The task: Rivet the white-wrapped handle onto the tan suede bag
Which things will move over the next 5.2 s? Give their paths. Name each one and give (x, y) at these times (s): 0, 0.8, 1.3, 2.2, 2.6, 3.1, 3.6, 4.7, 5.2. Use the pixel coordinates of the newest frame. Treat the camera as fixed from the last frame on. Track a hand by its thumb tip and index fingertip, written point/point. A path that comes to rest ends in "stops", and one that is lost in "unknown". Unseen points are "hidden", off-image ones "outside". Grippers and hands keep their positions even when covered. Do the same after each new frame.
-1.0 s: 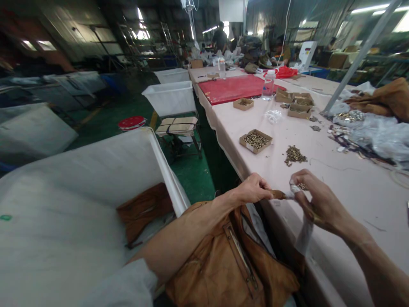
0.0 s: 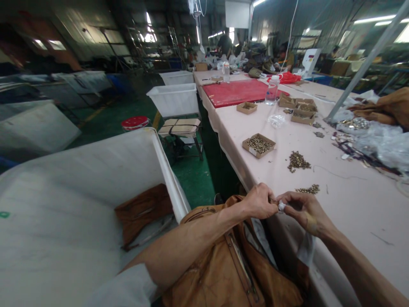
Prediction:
tan suede bag with white-wrapped handle: (227, 269) (231, 265) (235, 268) (238, 264) (241, 269) (236, 255) (230, 256) (220, 258) (220, 240)
left hand: (276, 209)/(274, 210) (278, 210)/(276, 206) (280, 211)/(278, 202) (275, 192)/(273, 185) (275, 194)/(286, 183) (257, 169)/(258, 169) (272, 210)/(274, 206) (267, 210)/(258, 204) (260, 210)/(258, 204)

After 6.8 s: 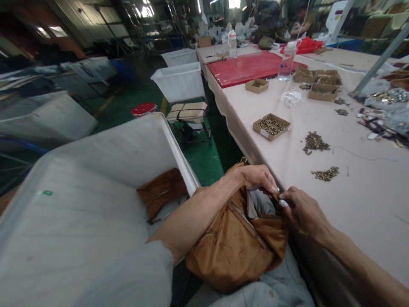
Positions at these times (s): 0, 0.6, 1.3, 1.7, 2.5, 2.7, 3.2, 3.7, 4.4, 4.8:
tan suede bag with white-wrapped handle: (235, 241) (234, 242) (235, 239) (236, 238) (246, 219) (246, 210) (233, 193) (228, 193) (233, 234) (234, 233)
left hand: (277, 195)/(277, 193) (278, 198)/(278, 192) (281, 197)/(280, 192) (275, 202)/(281, 193) (301, 190)/(291, 189) (295, 185)/(287, 186) (281, 184)/(276, 183) (279, 186)/(277, 185) (288, 191)/(284, 189) (289, 191)/(286, 190)
right hand: (288, 205)/(283, 201) (283, 199)/(284, 202) (280, 198)/(284, 200) (281, 208)/(285, 205) (299, 196)/(302, 194) (303, 195)/(304, 188) (324, 168)/(320, 168) (323, 169)/(325, 174) (320, 180)/(320, 183) (300, 192)/(297, 194)

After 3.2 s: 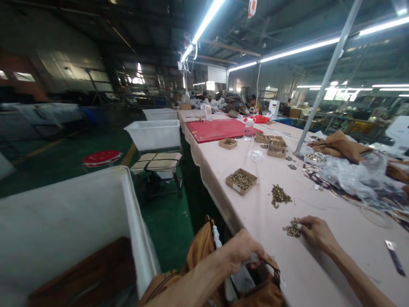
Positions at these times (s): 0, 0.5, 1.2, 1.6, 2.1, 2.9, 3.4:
tan suede bag with white-wrapped handle: (214, 281) (209, 283) outside outside outside outside outside
left hand: (267, 258)/(261, 257) (266, 260)/(263, 260) (276, 267)/(271, 265) (276, 266)/(273, 265) (276, 266)/(273, 265) (274, 280)/(270, 269) (277, 276)/(274, 268)
right hand: (302, 226)/(299, 226) (302, 228)/(305, 233) (301, 244)/(303, 247) (287, 268)/(285, 270) (286, 267)/(285, 271) (277, 278)/(277, 276) (281, 273)/(278, 269)

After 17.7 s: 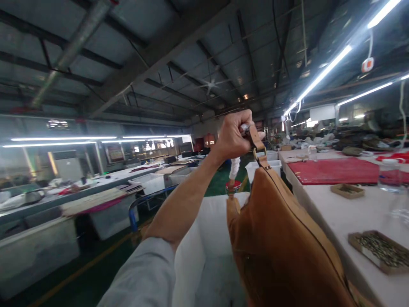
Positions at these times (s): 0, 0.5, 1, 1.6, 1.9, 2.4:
tan suede bag with white-wrapped handle: (281, 247) (330, 299) outside outside (361, 306) outside
left hand: (264, 138)/(242, 134) (388, 157)/(334, 156) outside (396, 134)/(358, 137) (389, 178)/(377, 173) (398, 222)/(408, 213)

